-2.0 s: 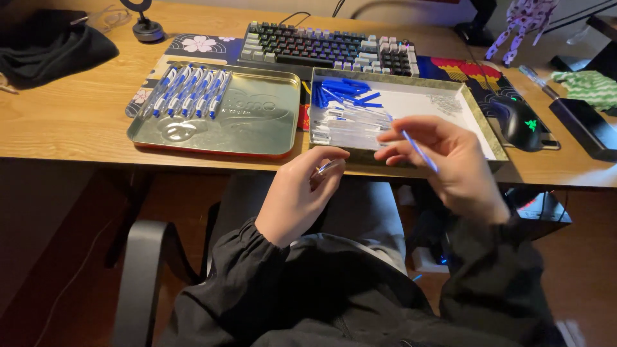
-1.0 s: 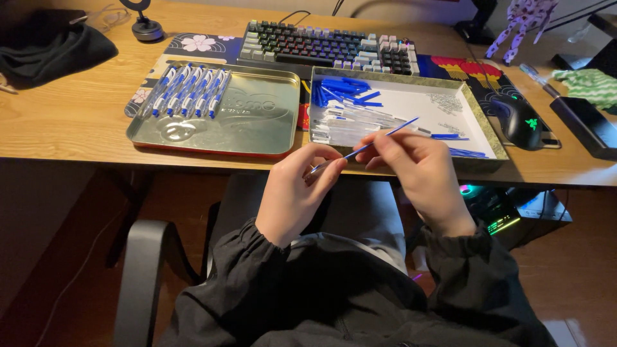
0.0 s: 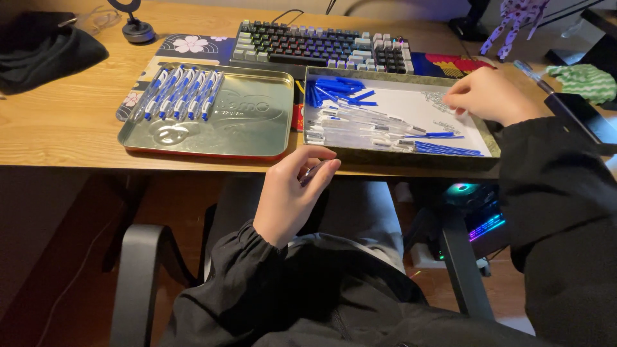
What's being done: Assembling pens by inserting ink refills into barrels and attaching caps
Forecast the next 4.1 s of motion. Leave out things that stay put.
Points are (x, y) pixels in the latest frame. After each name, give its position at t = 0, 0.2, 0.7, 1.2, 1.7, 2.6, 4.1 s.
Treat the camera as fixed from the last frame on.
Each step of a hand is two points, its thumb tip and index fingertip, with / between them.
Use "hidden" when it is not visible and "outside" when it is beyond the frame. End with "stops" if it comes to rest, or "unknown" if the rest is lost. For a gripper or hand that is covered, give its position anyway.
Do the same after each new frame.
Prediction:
clear pen barrel with white clip: hidden hidden hidden hidden (338, 99) (352, 86) hidden
right hand: (445, 100)/(445, 109) (438, 117)/(440, 123) (449, 126)/(449, 128) (354, 105)/(351, 100) (353, 106)/(358, 102) (365, 94)/(359, 93) (343, 92)/(349, 98)

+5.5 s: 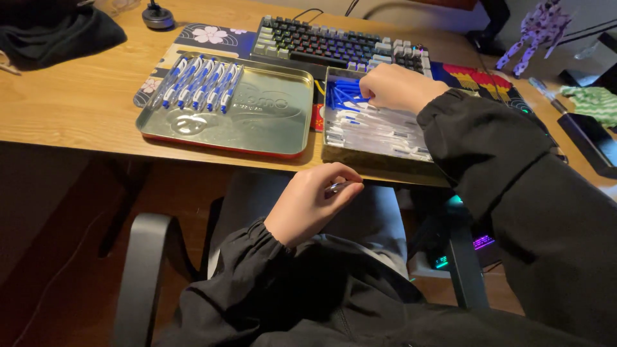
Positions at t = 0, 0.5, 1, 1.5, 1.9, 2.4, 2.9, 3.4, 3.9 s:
clear pen barrel with white clip: (336, 188) (326, 178) (337, 182) stops
blue plastic pen plunger: hidden (372, 99) (371, 163) (372, 163) (370, 165) stops
left hand: (361, 187)/(359, 188) (355, 170)/(351, 169) (365, 178)/(362, 172) (360, 173)/(358, 173) stops
right hand: (379, 98)/(377, 101) (382, 84)/(378, 80) (396, 158)/(392, 150) (391, 160)/(388, 154) (388, 160)/(381, 154) (377, 161)/(380, 150) (377, 161)/(378, 151) stops

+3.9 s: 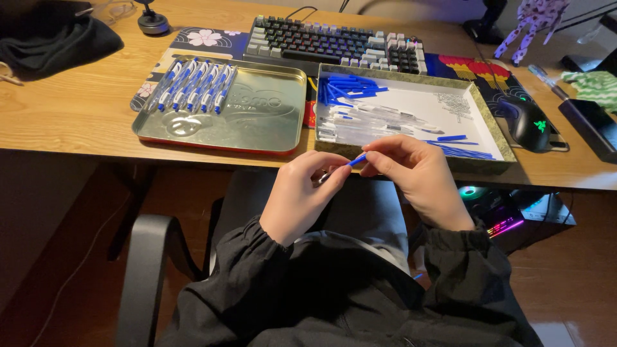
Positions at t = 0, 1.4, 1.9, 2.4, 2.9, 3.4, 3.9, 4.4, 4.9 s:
clear pen barrel with white clip: (325, 177) (351, 171) (358, 177) (359, 169) (250, 83) (239, 73) (234, 80) (228, 90) (228, 90)
blue plastic pen plunger: (357, 160) (372, 164) hidden hidden hidden hidden hidden hidden hidden
left hand: (349, 170)/(349, 164) (349, 178)/(351, 170) (359, 181)/(364, 177) (353, 176)/(361, 166) (248, 93)/(254, 84) (238, 89)/(231, 92) (234, 89)/(234, 82) (338, 128)/(348, 120) (340, 140)/(351, 135)
right hand: (366, 155)/(366, 147) (382, 143)/(370, 154) (367, 159)/(363, 119) (381, 160)/(377, 110) (400, 137)/(396, 106) (400, 134)/(393, 105) (438, 87)/(426, 85) (433, 122)/(431, 125) (436, 135)/(436, 134)

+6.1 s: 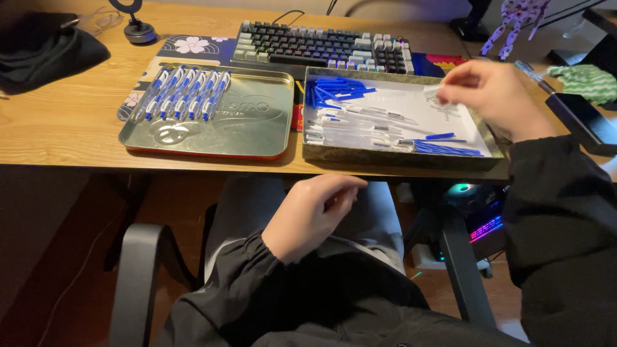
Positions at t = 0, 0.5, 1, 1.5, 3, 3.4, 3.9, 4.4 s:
clear pen barrel with white clip: (434, 96) (348, 172) (339, 176) (341, 177) (356, 188) stops
left hand: (353, 196)/(365, 189) (354, 181)/(357, 199) (352, 184)/(355, 180) (354, 186)/(356, 183) (357, 192)/(362, 187) stops
right hand: (440, 97)/(441, 89) (361, 161)/(355, 162) (339, 115)/(338, 108) (340, 112)/(337, 108) (432, 109)/(435, 116) (442, 103)/(436, 110) (442, 103)/(442, 109) (443, 95)/(440, 102)

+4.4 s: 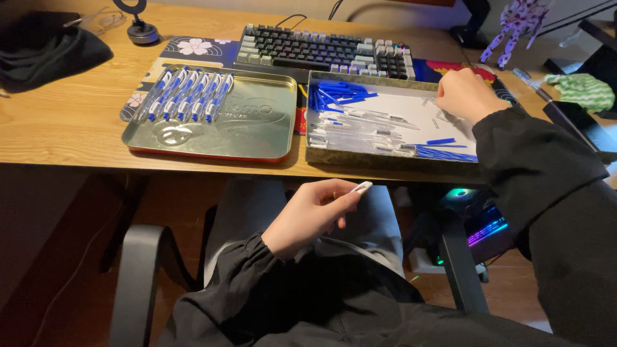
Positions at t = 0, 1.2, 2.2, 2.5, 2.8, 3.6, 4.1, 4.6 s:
clear pen barrel with white clip: (358, 190) (358, 192) (341, 172) (335, 161) (337, 163) (320, 162) (317, 149) (325, 154)
small metal spring: hidden hidden (380, 118) (347, 157) (350, 154) hidden hidden hidden
left hand: (357, 195)/(362, 190) (360, 198)/(365, 201) (346, 176)/(352, 164) (343, 169)/(347, 151) (343, 169)/(346, 151) (334, 161)/(336, 145) (321, 157)/(324, 149) (329, 162)/(333, 155)
right hand: (444, 100)/(440, 107) (431, 91)/(431, 99) (389, 119)/(381, 113) (357, 165)/(344, 157) (355, 156)/(346, 150) (337, 146)/(336, 153) (427, 155)/(435, 155) (434, 157)/(438, 156)

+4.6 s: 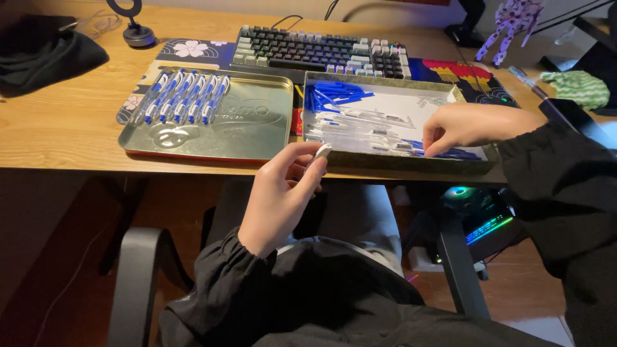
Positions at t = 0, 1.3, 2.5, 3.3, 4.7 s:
clear pen barrel with white clip: (319, 154) (308, 173) (308, 174) (301, 175) (303, 172)
thin blue ink refill: (445, 154) (389, 109) (367, 135) hidden hidden
right hand: (429, 156)/(433, 155) (365, 133)/(364, 124) (351, 151)/(339, 151) (363, 125)/(353, 136) (337, 92)/(336, 98)

